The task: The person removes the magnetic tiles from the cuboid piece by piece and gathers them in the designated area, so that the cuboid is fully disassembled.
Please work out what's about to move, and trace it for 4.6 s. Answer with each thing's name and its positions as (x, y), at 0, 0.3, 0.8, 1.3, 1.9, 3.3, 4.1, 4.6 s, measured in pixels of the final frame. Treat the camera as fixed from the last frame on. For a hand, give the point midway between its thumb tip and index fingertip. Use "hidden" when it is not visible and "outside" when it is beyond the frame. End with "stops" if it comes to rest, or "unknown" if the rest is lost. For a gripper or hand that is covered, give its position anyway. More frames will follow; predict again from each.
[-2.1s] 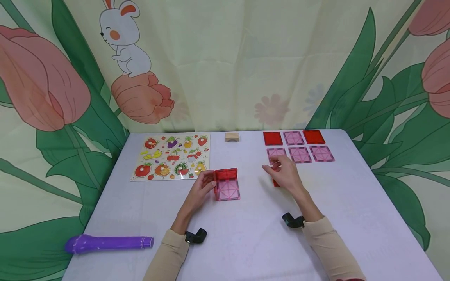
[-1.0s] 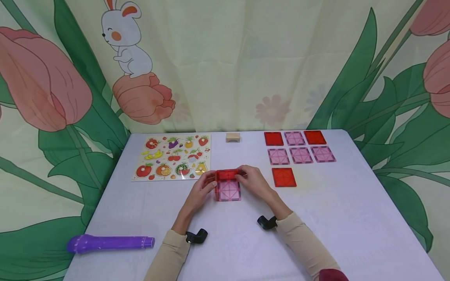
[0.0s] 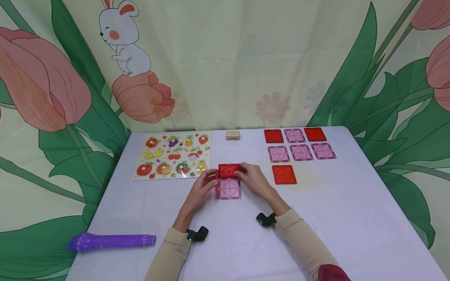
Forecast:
red square magnetic tile: (229, 170) (230, 170) (231, 169) (236, 163) (253, 162) (305, 162) (309, 171) (310, 172)
right hand: (237, 172) (237, 171) (238, 170) (243, 166) (261, 163) (317, 158) (322, 167) (320, 172)

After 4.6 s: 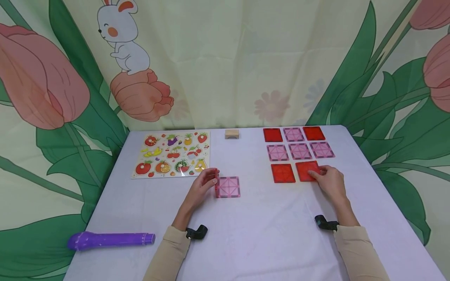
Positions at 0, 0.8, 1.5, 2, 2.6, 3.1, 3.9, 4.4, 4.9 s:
pink square magnetic tile: (229, 187) (229, 187) (229, 187) (229, 187) (234, 186) (243, 188) (245, 186) stops
right hand: (319, 171) (318, 173) (298, 161) (273, 168) (253, 181) (249, 188) (251, 184) (253, 182) (255, 182)

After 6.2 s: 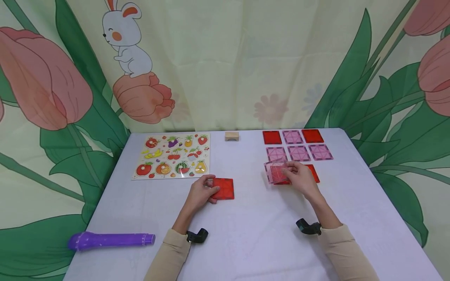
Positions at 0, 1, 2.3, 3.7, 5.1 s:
red square magnetic tile: (223, 189) (223, 189) (229, 188) (274, 201) (289, 199)
pink square magnetic tile: (276, 173) (323, 163) (330, 170) stops
left hand: (219, 183) (219, 182) (224, 182) (271, 194) (285, 192)
right hand: (286, 167) (336, 158) (342, 168) (339, 171) (339, 172)

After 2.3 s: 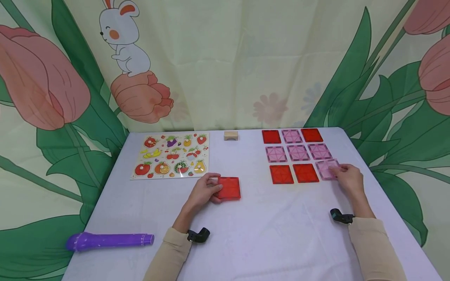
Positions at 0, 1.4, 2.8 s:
red square magnetic tile: (229, 188) (273, 200) (288, 198)
left hand: (223, 182) (270, 194) (285, 192)

